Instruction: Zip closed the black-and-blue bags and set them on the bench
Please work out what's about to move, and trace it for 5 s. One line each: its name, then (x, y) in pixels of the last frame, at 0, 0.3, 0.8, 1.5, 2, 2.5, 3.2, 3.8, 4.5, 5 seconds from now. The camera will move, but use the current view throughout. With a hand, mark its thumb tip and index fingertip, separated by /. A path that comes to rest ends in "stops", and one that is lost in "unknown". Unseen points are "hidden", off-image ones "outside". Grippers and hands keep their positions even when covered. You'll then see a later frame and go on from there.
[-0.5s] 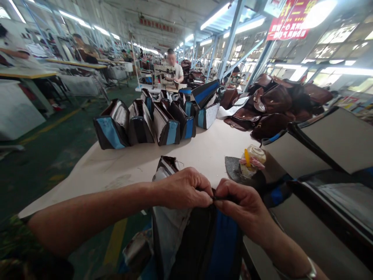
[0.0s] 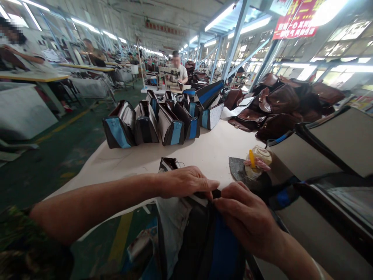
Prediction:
black-and-blue bag with grey side: (203, 233) (204, 236) (209, 243) (169, 243) (180, 241) (179, 238) (180, 235) (175, 234) (173, 236) (173, 241)
left hand: (221, 195)/(208, 208) (217, 213)/(209, 214) (204, 208)/(207, 217) (195, 221)/(189, 206) (199, 218)/(197, 212) (199, 209)/(193, 208) (192, 199)/(183, 204) (189, 200)/(180, 206) (184, 200)/(175, 207) (194, 207)/(176, 214)
right hand: (223, 209)/(212, 209) (232, 206)/(223, 206) (222, 208)/(226, 213) (199, 226)/(200, 208) (208, 225)/(204, 205) (206, 202)/(209, 205) (208, 189)/(207, 196) (201, 191)/(203, 198) (200, 196)/(198, 204) (207, 200)/(197, 202)

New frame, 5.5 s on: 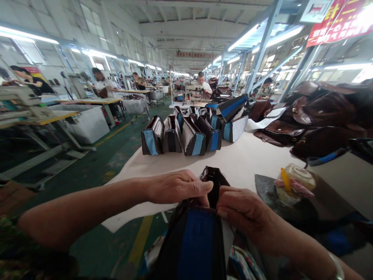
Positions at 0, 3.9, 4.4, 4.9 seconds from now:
black bag with brown stripe and grey side: hidden (166, 208) (196, 193) (224, 240)
left hand: (217, 193)/(201, 215) (184, 220)/(177, 211) (157, 208)/(178, 193) (233, 251)/(240, 207)

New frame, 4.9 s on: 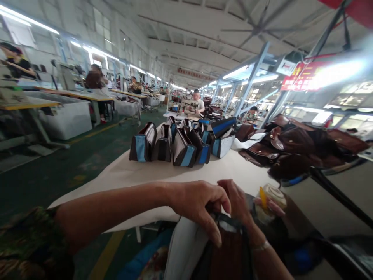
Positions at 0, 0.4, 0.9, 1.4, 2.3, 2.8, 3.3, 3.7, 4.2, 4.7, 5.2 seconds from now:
black bag with brown stripe and grey side: (210, 249) (222, 258) (232, 255) (228, 250) (221, 247) (221, 246) (219, 244) (218, 246) (215, 249) (224, 255) (201, 236)
left hand: (219, 257)/(226, 218) (234, 247)/(226, 225) (253, 250)/(239, 234) (248, 241)/(242, 235) (243, 244)/(234, 233) (240, 240)/(234, 233) (230, 226)/(231, 233) (224, 224)/(227, 231) (238, 239)/(220, 236) (228, 230)/(222, 232) (197, 211)/(200, 208)

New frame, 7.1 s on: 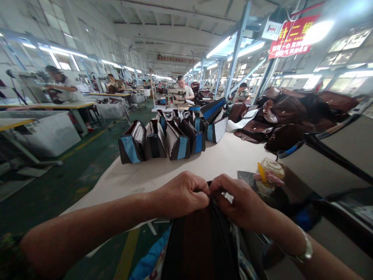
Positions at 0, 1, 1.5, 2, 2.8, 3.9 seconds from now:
left hand: (205, 202)/(206, 209) (204, 203)/(205, 209) (202, 203)/(205, 209) (209, 202)/(204, 206) (200, 203)/(201, 209) (218, 210)/(200, 219)
right hand: (219, 198)/(213, 196) (211, 199)/(213, 200) (217, 205)/(213, 203) (216, 203)/(213, 203) (215, 203)/(215, 205) (213, 207)/(226, 220)

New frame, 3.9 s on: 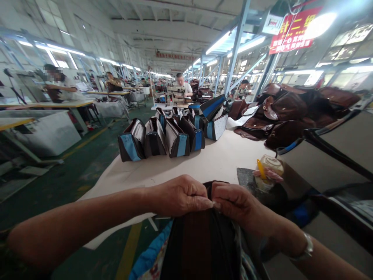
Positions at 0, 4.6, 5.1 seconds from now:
black-and-blue bag with pinkish side: (213, 107) (222, 130) (192, 188)
left hand: (216, 204)/(199, 213) (177, 166)/(179, 167) (187, 179)/(204, 172)
right hand: (212, 201)/(224, 214) (220, 126)/(225, 131) (209, 191)/(206, 187)

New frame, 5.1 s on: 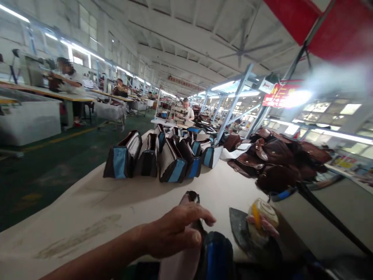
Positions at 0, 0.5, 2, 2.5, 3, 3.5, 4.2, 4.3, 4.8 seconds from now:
black-and-blue bag with pinkish side: (197, 245) (228, 257) outside outside outside outside outside outside outside
left hand: (205, 243)/(217, 228) outside outside outside outside outside outside outside outside

